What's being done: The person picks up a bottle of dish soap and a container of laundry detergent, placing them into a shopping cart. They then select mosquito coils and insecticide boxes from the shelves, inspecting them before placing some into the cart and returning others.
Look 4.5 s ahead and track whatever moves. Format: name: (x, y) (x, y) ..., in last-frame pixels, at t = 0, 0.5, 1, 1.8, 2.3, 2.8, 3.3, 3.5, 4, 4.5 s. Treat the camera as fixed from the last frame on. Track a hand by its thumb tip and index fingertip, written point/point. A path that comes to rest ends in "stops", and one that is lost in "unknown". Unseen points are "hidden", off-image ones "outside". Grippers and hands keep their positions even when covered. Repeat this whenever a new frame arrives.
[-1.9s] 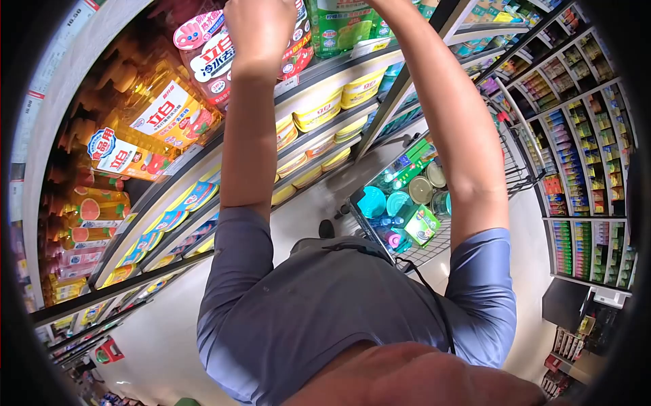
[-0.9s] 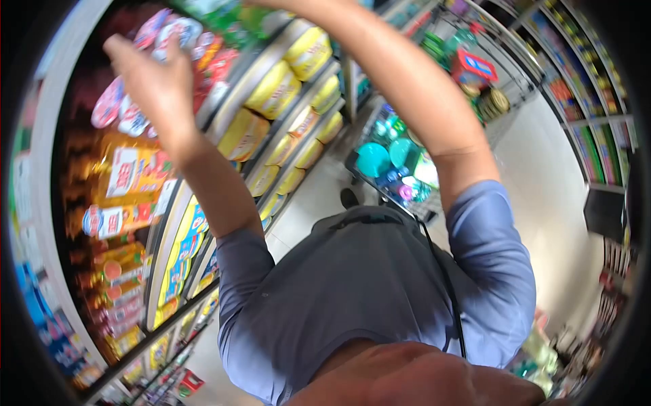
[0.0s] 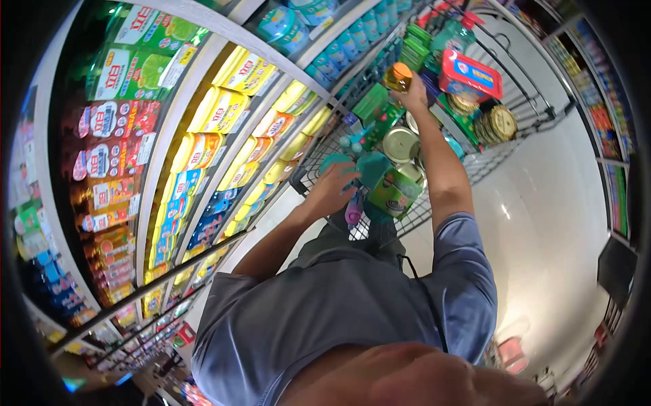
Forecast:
orange dish soap pump bottle: (398, 77) (406, 87) (397, 184) (138, 256) (108, 265) (105, 262) (110, 252) (112, 245) (110, 251) hidden
left hand: (353, 191)/(357, 177) (363, 196)/(367, 180) (364, 211)/(355, 166) (160, 268)/(148, 242) (131, 263)/(112, 256) (116, 252)/(97, 257) (111, 252)/(96, 257) (110, 250)/(95, 257) (107, 247)/(96, 251) (98, 257)/(93, 258)
right hand: (391, 92)/(410, 70) (397, 93)/(412, 76) (400, 186)/(422, 149) (124, 268)/(118, 242) (101, 278)/(96, 268) (88, 270)/(89, 265) (92, 247)/(93, 238) (92, 246)/(92, 234) (95, 249)/(95, 240) (103, 260)/(101, 258)

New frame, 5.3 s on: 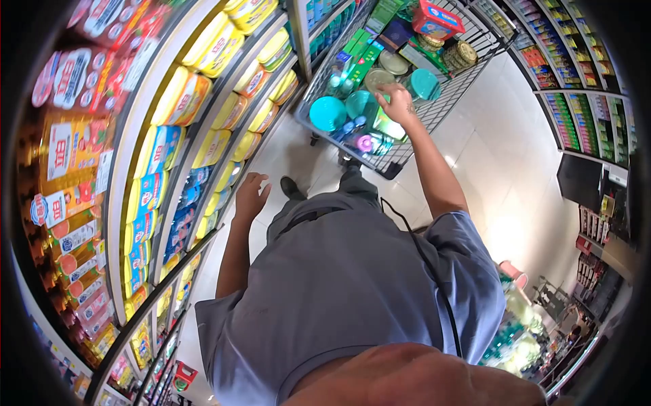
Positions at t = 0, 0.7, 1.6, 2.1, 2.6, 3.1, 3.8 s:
red laundry detergent tub: (437, 20) (427, 18) (389, 78) (355, 107) (334, 117) (302, 149) (238, 263)
green bottle with red cap: outside outside outside outside (426, 3) (443, 81) (296, 194)
left hand: (271, 186)/(267, 177) (320, 175)/(315, 166) (406, 90)/(378, 64) (364, 116)/(336, 97) (341, 127)/(320, 115) (294, 173)/(275, 155) (240, 286)/(224, 277)
right hand: (377, 95)/(379, 87) (435, 27)/(440, 4) (418, 86)/(404, 45) outside outside (479, 59)/(476, 51) (304, 183)/(301, 167)

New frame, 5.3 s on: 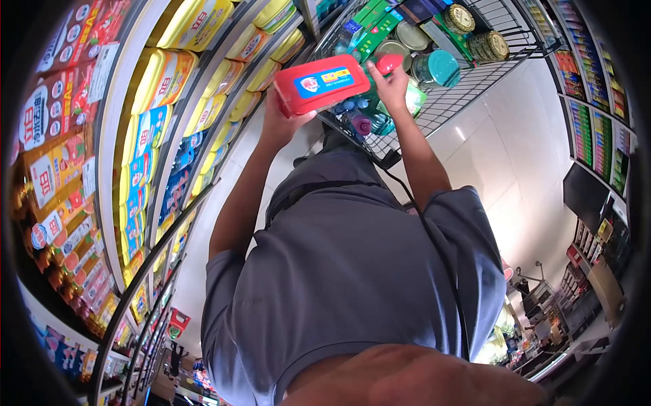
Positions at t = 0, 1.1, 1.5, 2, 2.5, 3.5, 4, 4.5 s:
red laundry detergent tub: (321, 85) (347, 85) (345, 78) (342, 80) (340, 77) (327, 79) stops
left hand: (314, 113)/(289, 80) (333, 112)/(316, 67) (333, 101)/(321, 68) (330, 102)/(317, 74) (340, 105)/(319, 72) (335, 152)/(337, 129) (339, 169)/(343, 144) (373, 174)/(375, 157)
right hand: (368, 64)/(379, 58) (379, 62)/(386, 57) (384, 61)/(392, 57) (384, 64)/(392, 60) (375, 78)/(380, 72) (379, 106)/(402, 85) (378, 153)/(387, 139) (388, 159)/(393, 140)

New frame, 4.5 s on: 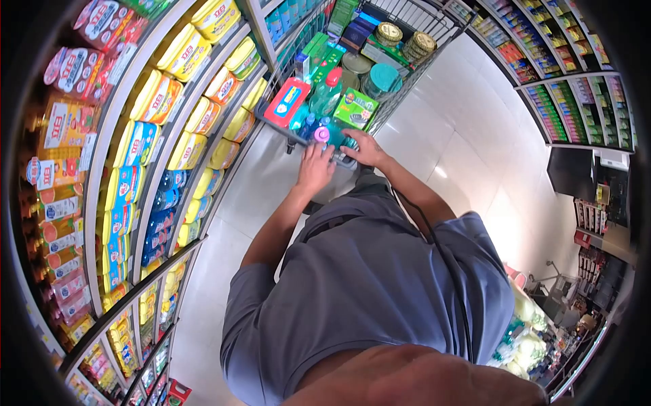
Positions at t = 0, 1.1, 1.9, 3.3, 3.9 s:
stack of yellow-black mosquito coil tins: (389, 35) (388, 29) (392, 62) (396, 48) (386, 37)
left hand: (334, 164)/(331, 145) (400, 93)/(391, 86) (393, 57)/(379, 56) (392, 43)/(386, 43) (380, 35)/(378, 32)
right hand: (344, 148)/(345, 130) (381, 34)/(390, 19) (398, 67)/(392, 36) (425, 44)/(409, 42) (432, 37)/(417, 27)

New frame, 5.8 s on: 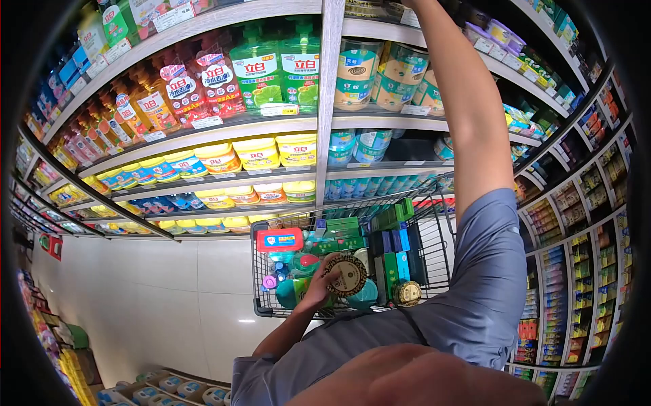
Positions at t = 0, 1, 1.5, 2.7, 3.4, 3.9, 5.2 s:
stack of yellow-black mosquito coil tins: (345, 275) (336, 241) (394, 184) (406, 1) hidden hidden hidden
stack of yellow-black mosquito coil tins: (408, 293) (408, 293) (408, 293) (408, 293) (408, 293) (408, 292) (420, 255)
left hand: (338, 273)/(338, 256) (328, 240)/(327, 222) (376, 185)/(373, 164) (349, 245)/(350, 235) (359, 266)/(363, 259) (387, 288)/(386, 285) (409, 252)/(401, 244)
right hand: outside (383, 147)/(382, 84) (396, 217)/(394, 178) (407, 4)/outside (413, 224)/(419, 204) (406, 302)/(398, 280) (413, 276)/(422, 245)

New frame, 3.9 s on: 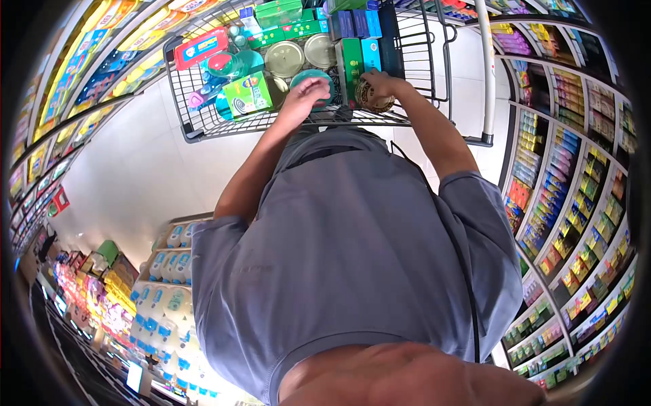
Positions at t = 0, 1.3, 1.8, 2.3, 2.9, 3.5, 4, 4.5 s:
stack of yellow-black mosquito coil tins: (373, 94) (356, 34) outside hidden hidden hidden hidden hidden
left hand: (324, 86)/(327, 83) (340, 28)/(332, 18) outside outside (272, 5)/(288, 3) (288, 19)/(300, 16) (306, 80)/(304, 72) (309, 101)/(307, 90)
right hand: (370, 107)/(363, 76) (352, 70)/(361, 16) (347, 3)/outside unknown

